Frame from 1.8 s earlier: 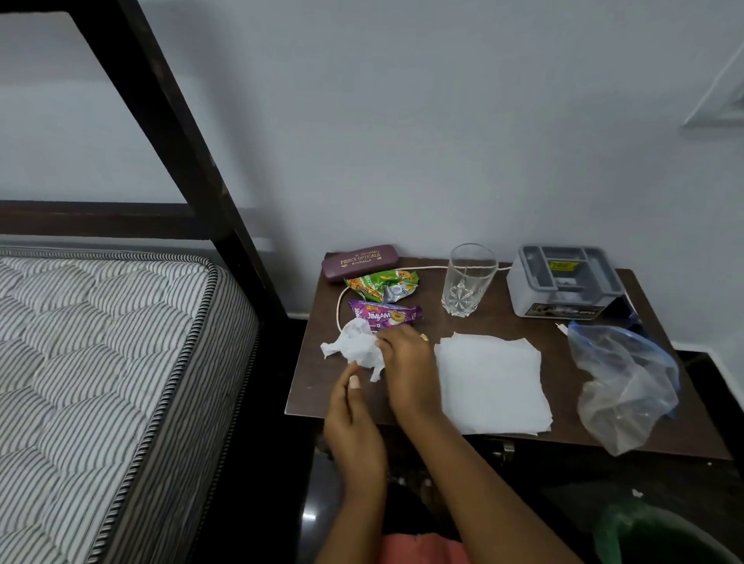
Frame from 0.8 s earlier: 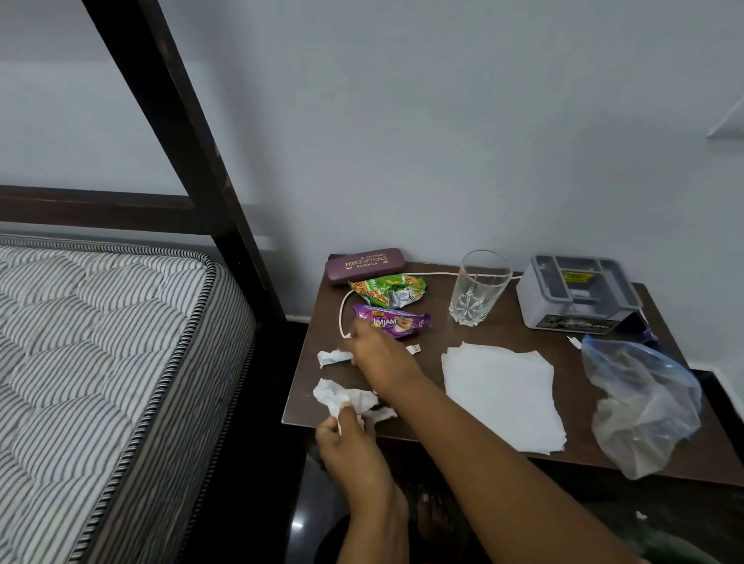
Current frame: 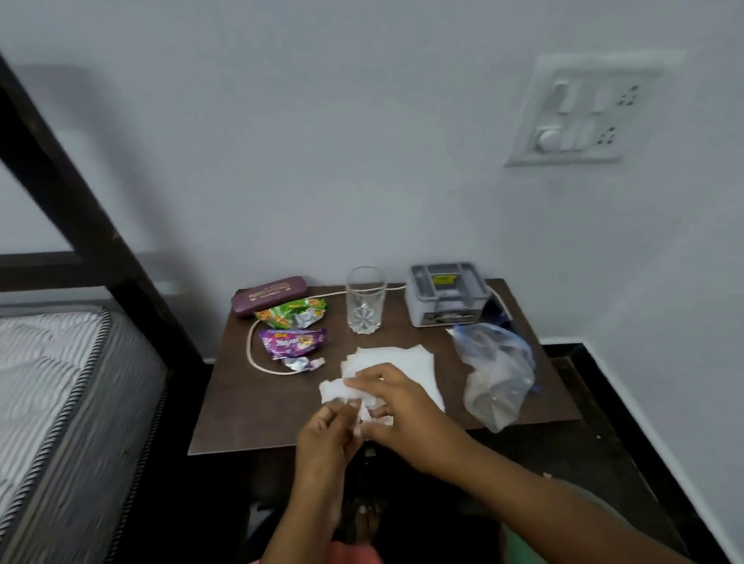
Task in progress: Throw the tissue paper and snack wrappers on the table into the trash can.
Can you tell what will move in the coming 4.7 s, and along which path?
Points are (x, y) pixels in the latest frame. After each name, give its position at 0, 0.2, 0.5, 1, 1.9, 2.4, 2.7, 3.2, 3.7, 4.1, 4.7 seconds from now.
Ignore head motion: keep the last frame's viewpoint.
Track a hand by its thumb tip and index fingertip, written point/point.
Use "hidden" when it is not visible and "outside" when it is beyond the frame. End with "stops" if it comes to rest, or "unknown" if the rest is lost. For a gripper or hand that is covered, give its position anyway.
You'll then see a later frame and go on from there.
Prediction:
crumpled white tissue: (352, 399) (471, 432) (664, 527) outside hidden hidden hidden hidden hidden hidden hidden
stack of flat white tissues: (401, 370) (401, 370) (401, 370) (401, 370) (401, 370) (403, 386) (406, 386) (361, 409) (314, 426) (291, 409) (297, 411)
purple snack wrapper: (292, 342) (292, 342) (292, 342) (292, 342) (292, 342) (292, 342) (292, 342) (292, 342) (276, 351) (294, 327) (261, 330)
left hand: (360, 402)/(368, 403) (469, 439)/(478, 421) (654, 543)/(665, 532) outside/(595, 533) (361, 370)/(350, 345) (347, 384)/(340, 373) (364, 370)/(363, 382) (323, 396)/(320, 379) (274, 400)/(264, 388) (242, 395)/(226, 379) (274, 338)/(274, 327)
right hand: (355, 424)/(341, 378) (465, 448)/(441, 416) (656, 541)/(642, 523) outside/(616, 558) (386, 361)/(385, 348) (362, 374)/(355, 365) (359, 368)/(351, 363) (348, 378)/(344, 350) (292, 346)/(288, 320) (318, 326)/(308, 320) (278, 342)/(281, 334)

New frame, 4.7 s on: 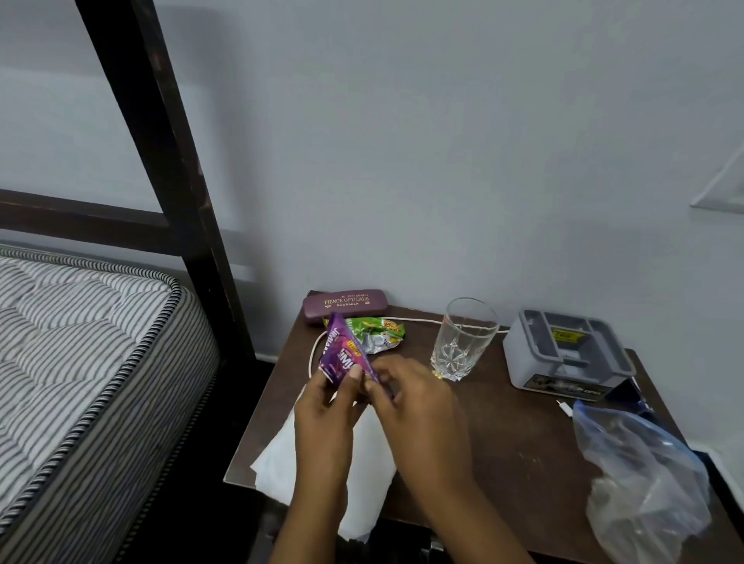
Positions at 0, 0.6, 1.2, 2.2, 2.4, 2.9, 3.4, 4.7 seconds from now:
purple snack wrapper: (345, 355) (311, 379) (317, 369) outside outside outside outside outside
green snack wrapper: (377, 334) (356, 334) (424, 388) outside stops
clear zip bag with blue seal: (643, 483) (643, 483) (643, 483) (643, 483) (643, 483) (643, 483) (639, 494) outside
left hand: (358, 368)/(359, 353) (302, 373)/(298, 369) (313, 366)/(323, 382) outside outside outside (720, 554)/(709, 529) outside
right hand: (364, 376)/(367, 365) (379, 343)/(374, 317) (440, 426)/(439, 386) outside outside outside outside outside

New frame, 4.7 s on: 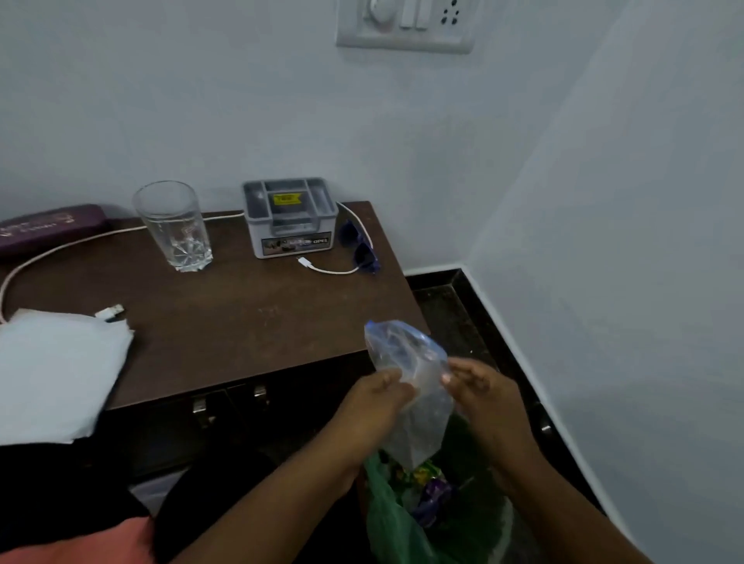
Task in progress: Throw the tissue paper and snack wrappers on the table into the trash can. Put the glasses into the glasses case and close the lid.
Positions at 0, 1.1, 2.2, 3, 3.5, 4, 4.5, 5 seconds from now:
clear drinking glass: (176, 226) (176, 226) (156, 224) (66, 239) stops
maroon glasses case: (49, 229) (49, 229) (49, 229) (49, 229) (46, 222) (59, 99) (216, 312) (213, 321)
left hand: (418, 382)/(419, 377) (334, 291)/(338, 289) (160, 228)/(147, 217) outside outside outside (189, 334)/(162, 295) (189, 358)/(141, 302)
right hand: (441, 377)/(437, 364) (366, 358)/(360, 357) (161, 253)/(175, 224) (151, 261)/(144, 234) (126, 225)/(92, 212) (138, 123)/(119, 80) (268, 340)/(267, 304) (240, 333)/(241, 292)

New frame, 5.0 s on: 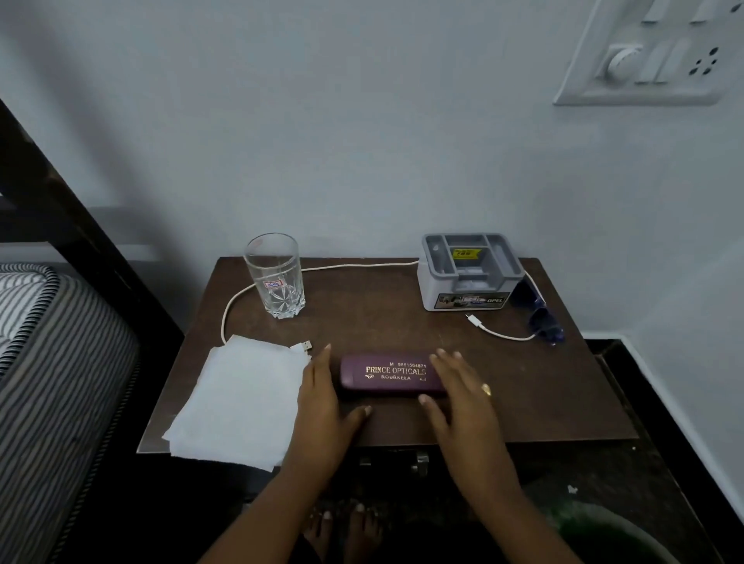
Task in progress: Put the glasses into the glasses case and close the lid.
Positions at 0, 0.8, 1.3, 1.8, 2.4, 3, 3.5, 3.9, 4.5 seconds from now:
maroon glasses case: (391, 373) (391, 381) (400, 383) (392, 365) (389, 363) (399, 355) stops
blue sunglasses: (538, 313) (538, 313) (538, 313) (538, 313) (538, 313) (538, 313) (554, 329) (568, 325) (441, 348)
left hand: (367, 409)/(332, 344) (374, 411)/(361, 363) (372, 413)/(359, 355) (375, 409)/(347, 335) (377, 410)/(328, 341) (506, 339)/(519, 307) (536, 291)/(520, 286) (546, 309)/(540, 300) (406, 351)/(394, 303)
right hand: (423, 395)/(429, 352) (423, 382)/(417, 365) (434, 401)/(437, 358) (446, 330)/(452, 348) (436, 331)/(450, 338) (575, 350)/(572, 354) (557, 338)/(569, 324) (578, 342)/(585, 331) (473, 363)/(473, 352)

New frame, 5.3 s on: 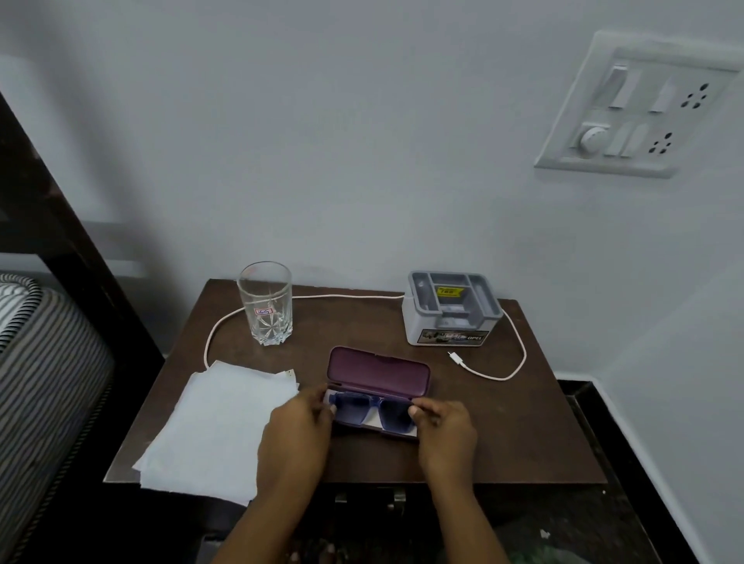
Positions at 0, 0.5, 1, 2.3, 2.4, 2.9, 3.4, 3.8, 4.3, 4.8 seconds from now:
maroon glasses case: (377, 385) (379, 384) (385, 401) (379, 396) (379, 396) (366, 367) (354, 327) (347, 318) stops
left hand: (327, 403)/(335, 383) (327, 394)/(340, 371) (325, 368)/(345, 377) (339, 393)/(327, 371) (339, 391)/(327, 371) (330, 367)/(310, 343) (334, 343)/(309, 313) (340, 338)/(302, 306) (401, 363)/(390, 316) (427, 345)/(443, 300)
right hand: (412, 410)/(410, 401) (426, 406)/(434, 376) (444, 408)/(428, 385) (417, 403)/(422, 379) (417, 403)/(422, 378) (386, 386)/(412, 352) (379, 343)/(393, 318) (374, 336)/(386, 308) (454, 379)/(467, 357) (512, 403)/(509, 393)

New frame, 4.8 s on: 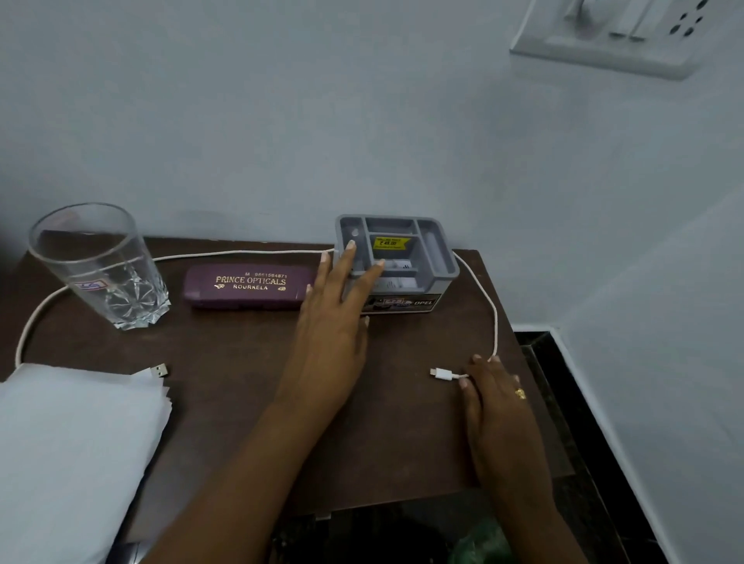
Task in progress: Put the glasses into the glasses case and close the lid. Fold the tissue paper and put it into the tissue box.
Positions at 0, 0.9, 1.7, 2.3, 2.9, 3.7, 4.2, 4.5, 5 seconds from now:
stack of flat white tissues: (70, 459) (70, 459) (213, 408) (231, 433) (238, 426) (239, 423) (234, 427) (234, 425) (229, 442)
left hand: (358, 318)/(379, 256) outside (153, 435)/(170, 402) (139, 457)/(129, 456) (233, 468)/(235, 430) (231, 469)/(234, 432) (234, 469)/(235, 434) (233, 471)/(235, 433) (178, 422)/(188, 400)
right hand: (468, 385)/(465, 370) (156, 466)/(186, 440) (227, 397)/(160, 409) (275, 415)/(301, 369) (288, 380)/(286, 379) (266, 367)/(287, 346) (263, 382)/(262, 384) (255, 397)/(250, 389) (268, 373)/(260, 358)

